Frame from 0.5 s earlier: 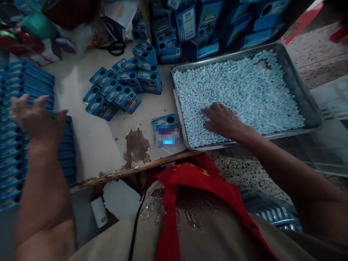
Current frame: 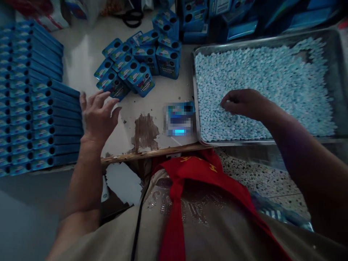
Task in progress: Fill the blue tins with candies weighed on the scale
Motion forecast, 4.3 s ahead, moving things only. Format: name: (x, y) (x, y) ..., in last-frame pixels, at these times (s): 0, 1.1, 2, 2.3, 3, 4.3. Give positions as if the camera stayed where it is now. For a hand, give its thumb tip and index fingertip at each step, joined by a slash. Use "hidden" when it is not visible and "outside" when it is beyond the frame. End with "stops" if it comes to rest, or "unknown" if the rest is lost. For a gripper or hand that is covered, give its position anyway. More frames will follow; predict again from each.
left hand: (125, 103)/(116, 106) (133, 117)/(137, 116) (141, 113)/(144, 114) (142, 114)/(145, 113) (138, 120)/(140, 119) (128, 107)/(126, 106)
right hand: (225, 106)/(222, 108) (188, 109)/(184, 113) (218, 111)/(212, 110) (224, 108)/(218, 108) (199, 108)/(191, 108) (221, 120)/(216, 114)

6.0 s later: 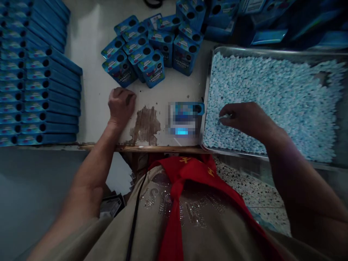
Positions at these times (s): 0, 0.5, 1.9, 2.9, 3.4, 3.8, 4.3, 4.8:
right hand: (222, 119)/(219, 121) (209, 109)/(200, 108) (225, 115)/(222, 117) (224, 122)/(222, 115) (228, 118)/(229, 116) (204, 108)/(203, 107) (212, 106)/(208, 104) (216, 124)/(214, 120)

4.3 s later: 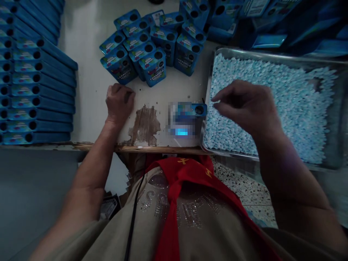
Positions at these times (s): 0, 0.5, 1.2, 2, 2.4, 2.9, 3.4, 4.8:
pinch of pale blue candies: hidden hidden (222, 118) (225, 102) (212, 99) hidden hidden hidden
right hand: (216, 107)/(212, 105) (217, 126)/(215, 121) (215, 121)/(215, 119) (216, 107)/(218, 103) (201, 104)/(201, 101) (206, 109)/(200, 105) (212, 105)/(218, 105) (202, 106)/(202, 109)

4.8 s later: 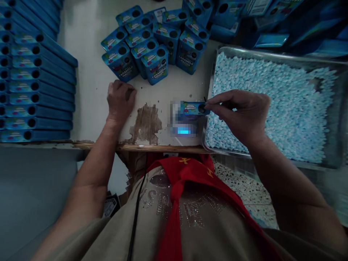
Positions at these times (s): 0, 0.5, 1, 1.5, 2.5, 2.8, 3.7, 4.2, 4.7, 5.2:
left hand: (138, 89)/(132, 92) (139, 88)/(132, 92) (139, 88)/(132, 92) (140, 88)/(133, 93) (134, 93)/(132, 92) (133, 93)/(132, 92) (135, 93)/(131, 92) (132, 93)/(131, 92) (140, 91)/(131, 92) (138, 90)/(129, 93)
right hand: (205, 105)/(205, 107) (206, 103)/(205, 107) (209, 104)/(207, 107) (211, 102)/(211, 106) (205, 99)/(207, 104) (218, 97)/(220, 97) (223, 106)/(218, 105) (208, 107)/(200, 109) (232, 87)/(228, 83) (220, 90)/(212, 89)

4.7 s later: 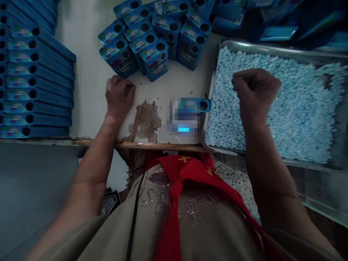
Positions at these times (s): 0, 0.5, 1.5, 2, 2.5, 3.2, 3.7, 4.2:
blue candy tin: (194, 107) (194, 107) (194, 107) (161, 107) (24, 13) (42, 39) (40, 13) (40, 13)
blue candy tin: (155, 59) (155, 59) (155, 59) (155, 59) (155, 59) (160, 77) (193, 107) (194, 105)
left hand: (139, 88)/(130, 89) (136, 87)/(128, 89) (197, 124)/(195, 85) (161, 109)/(165, 95) (44, 9)/(43, 3) (53, 35)/(59, 36) outside/(25, 10) unknown
right hand: (233, 83)/(229, 79) (221, 86)/(213, 86) (214, 92)/(208, 91) (210, 99)/(204, 104) (218, 87)/(215, 87) (171, 81)/(172, 83) (200, 113)/(200, 106) (231, 127)/(231, 113)

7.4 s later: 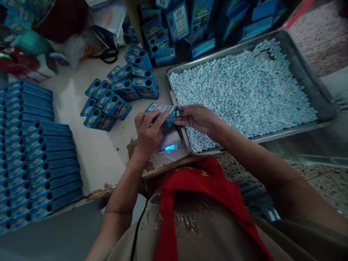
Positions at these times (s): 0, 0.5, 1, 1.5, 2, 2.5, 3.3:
blue candy tin: (163, 115) (170, 116) (150, 119) (27, 97) (40, 112) (53, 126) (58, 121)
blue candy tin: (118, 107) (118, 107) (118, 107) (118, 107) (118, 107) (128, 110) (171, 126)
left hand: (160, 120)/(169, 113) (163, 122)/(165, 113) (159, 124)/(145, 117) (31, 88)/(16, 91) unknown
right hand: (177, 116)/(177, 111) (175, 110)/(176, 107) (180, 99)/(174, 95) (178, 117)/(180, 120) (132, 109)/(126, 106) (133, 111)/(134, 112) (203, 118)/(201, 105)

